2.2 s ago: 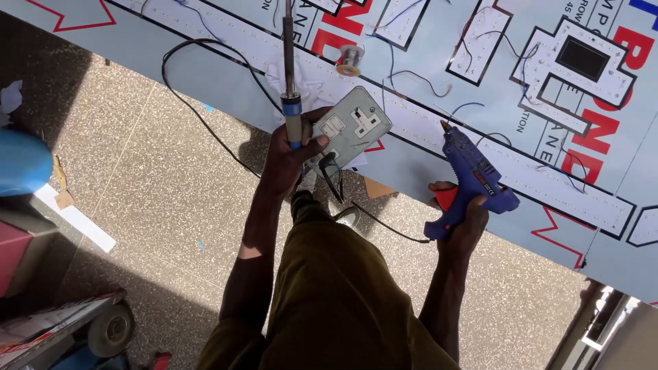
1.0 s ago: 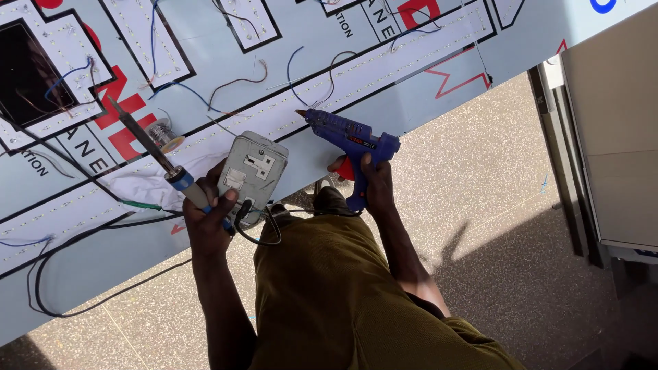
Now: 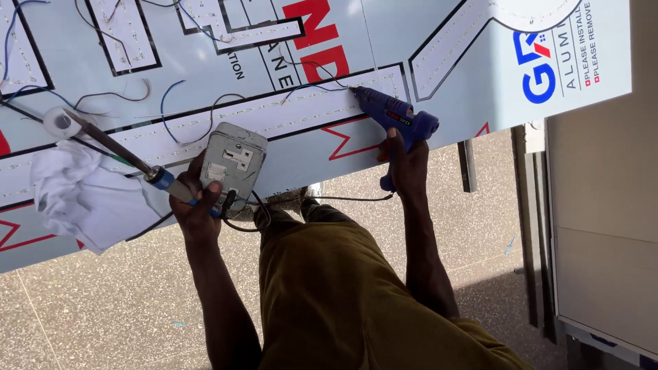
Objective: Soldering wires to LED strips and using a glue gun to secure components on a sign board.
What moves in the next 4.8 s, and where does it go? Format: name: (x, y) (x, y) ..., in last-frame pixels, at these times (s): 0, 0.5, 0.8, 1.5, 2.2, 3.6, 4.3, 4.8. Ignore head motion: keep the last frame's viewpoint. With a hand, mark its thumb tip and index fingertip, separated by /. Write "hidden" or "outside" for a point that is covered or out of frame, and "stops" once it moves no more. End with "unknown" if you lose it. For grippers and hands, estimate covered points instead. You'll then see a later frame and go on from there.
blue hot glue gun: (395, 116) (389, 118) (387, 119) (386, 119) (385, 117) (388, 123) (408, 125) (430, 118)
soldering iron with blue and grey handle: (159, 178) (165, 168) (164, 166) (168, 165) (168, 164) (169, 159) stops
left hand: (226, 178)/(196, 194) (229, 172)/(199, 188) (232, 173)/(200, 188) (231, 171)/(201, 184) (223, 177)/(204, 187) (235, 169)/(214, 167) (234, 172)/(210, 180) (239, 169)/(215, 173)
right hand: (392, 128)/(386, 144) (381, 131)/(381, 145) (378, 131)/(376, 147) (375, 128)/(374, 146) (374, 127)/(373, 144) (376, 135)/(375, 154) (402, 129)/(395, 142) (420, 127)/(419, 136)

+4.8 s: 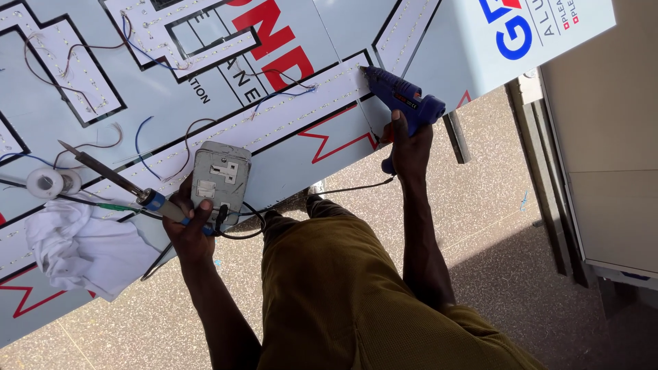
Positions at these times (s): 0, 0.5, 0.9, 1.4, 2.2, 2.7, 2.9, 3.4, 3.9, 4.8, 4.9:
blue hot glue gun: (404, 99) (396, 97) (412, 111) (405, 121) (353, 128) (257, 169) (258, 169) (243, 176) (253, 171) (158, 189) (163, 189)
soldering iron with blue and grey handle: (151, 199) (152, 198) (150, 200) (154, 200) (135, 216) (53, 301) (43, 310) (32, 303) (40, 290) stops
grey power socket box: (220, 183) (221, 182) (219, 183) (222, 182) (205, 196) (128, 254) (118, 261) (110, 259) (119, 260) (108, 260) (108, 261)
left hand: (218, 194)/(196, 204) (215, 196)/(191, 215) (215, 195)/(188, 218) (218, 195)/(191, 214) (193, 218)/(179, 233) (119, 278)/(106, 299) (111, 283)/(96, 308) (101, 283)/(84, 306) (102, 285)/(89, 300) (93, 286)/(85, 300) (92, 287)/(85, 300)
right hand: (396, 111)/(397, 119) (386, 107)/(388, 118) (402, 120)/(401, 118) (396, 135)/(396, 145) (354, 145)/(349, 154) (257, 186)/(269, 194) (258, 187)/(272, 196) (243, 195)/(257, 208) (249, 191)/(262, 195) (158, 207)/(174, 212) (164, 207)/(180, 214)

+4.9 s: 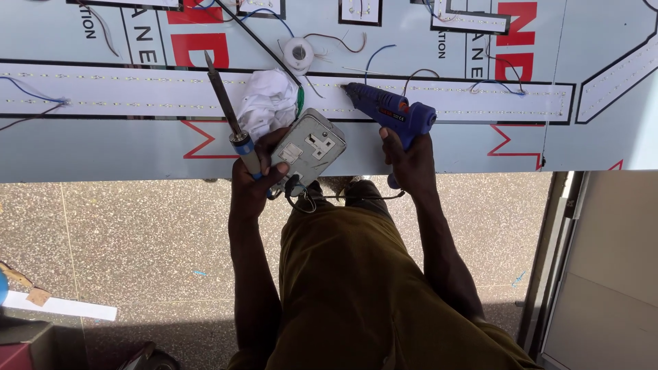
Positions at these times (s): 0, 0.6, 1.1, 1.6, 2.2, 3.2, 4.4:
blue hot glue gun: (392, 111) (383, 116) (419, 123) (425, 138) (436, 175) (319, 148) (525, 116)
soldering iron with blue and grey handle: (242, 143) (244, 142) (254, 133) (245, 165) (252, 220) (205, 169) (232, 152)
grey power socket box: (307, 150) (307, 150) (315, 142) (315, 155) (317, 189) (275, 164) (456, 124)
left hand: (286, 166)/(265, 174) (288, 166)/(267, 175) (291, 161)/(275, 170) (298, 181)/(279, 194) (308, 224)/(289, 238) (256, 187)/(239, 198) (294, 145)/(282, 168)
right hand: (382, 127)/(386, 140) (374, 137)/(388, 143) (400, 145)/(405, 133) (409, 171)/(411, 138) (420, 201)/(402, 177) (292, 186)/(297, 142) (490, 130)/(492, 129)

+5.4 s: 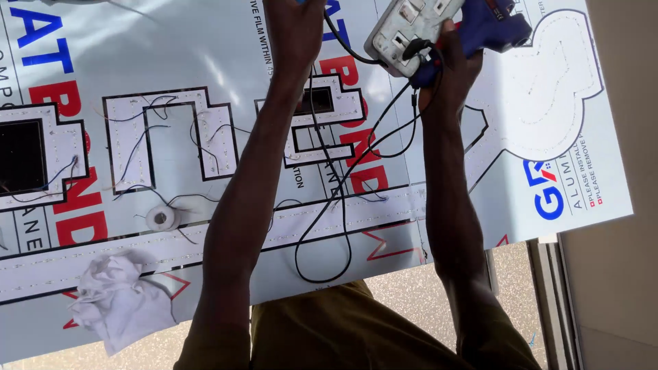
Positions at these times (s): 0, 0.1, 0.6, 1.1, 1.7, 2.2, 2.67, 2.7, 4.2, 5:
blue hot glue gun: (489, 21) (459, 9) (409, 16) (409, 36) stops
soldering iron with blue and grey handle: (270, 19) outside (312, 43) (307, 79) (331, 149) (386, 182) (406, 221) (401, 222) (499, 175) (598, 128)
grey power socket box: (411, 29) (397, 16) (374, 27) stops
right hand: (446, 35)/(454, 37) (424, 16)/(433, 22) (393, 39)/(425, 4) (401, 78)/(398, 64) (337, 198)/(325, 188) (392, 236)/(368, 227) (390, 265)/(385, 256) (388, 264)/(382, 256) (483, 216)/(469, 207) (574, 166)/(567, 154)

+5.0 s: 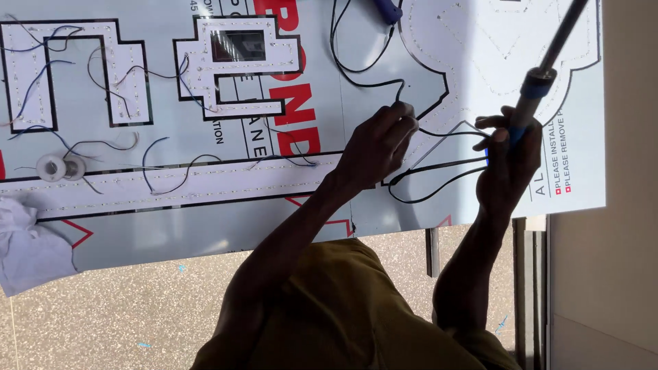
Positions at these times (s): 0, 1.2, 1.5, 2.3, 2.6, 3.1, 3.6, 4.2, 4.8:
soldering iron with blue and grey handle: (537, 84) (375, 110) (377, 125) (400, 142) (349, 146) (194, 153) (75, 180) (169, 148) (357, 137)
left hand: (406, 133)/(412, 133) (413, 146)/(429, 132) (380, 150)/(411, 132) (421, 179)/(433, 172) (386, 187)/(386, 178) (177, 214)/(181, 206) (16, 128)/outside outside (279, 112)/(260, 60)
right hand: (501, 130)/(504, 117) (411, 137)/(412, 134) (407, 142)/(409, 137) (435, 176)/(431, 142) (381, 179)/(368, 149) (232, 196)/(222, 158) (99, 214)/(106, 194) (188, 188)/(189, 166) (364, 178)/(364, 155)

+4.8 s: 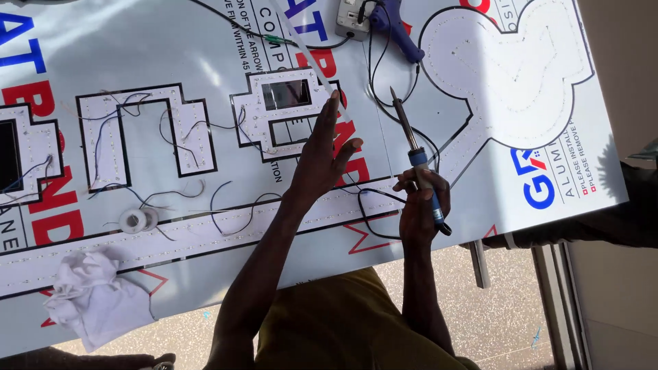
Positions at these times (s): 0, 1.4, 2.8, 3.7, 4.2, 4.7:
soldering iron with blue and grey handle: (417, 157) (241, 213) (240, 284) (260, 268) (190, 297) (173, 285)
white cloth: (96, 296) (70, 288) (60, 278) (20, 271) (6, 288) outside
translucent glue stick: (305, 49) (317, 87) (317, 87) (317, 87) hidden hidden
left hand: (358, 141)/(336, 100) (87, 290)/(73, 280) (150, 282)/(140, 272) (81, 268)/(40, 251) (10, 285)/(13, 280) outside
right hand: (431, 193)/(424, 172) (270, 242)/(262, 224) (253, 326)/(246, 300) (278, 303)/(272, 278) (200, 335)/(203, 308) (189, 316)/(185, 294)

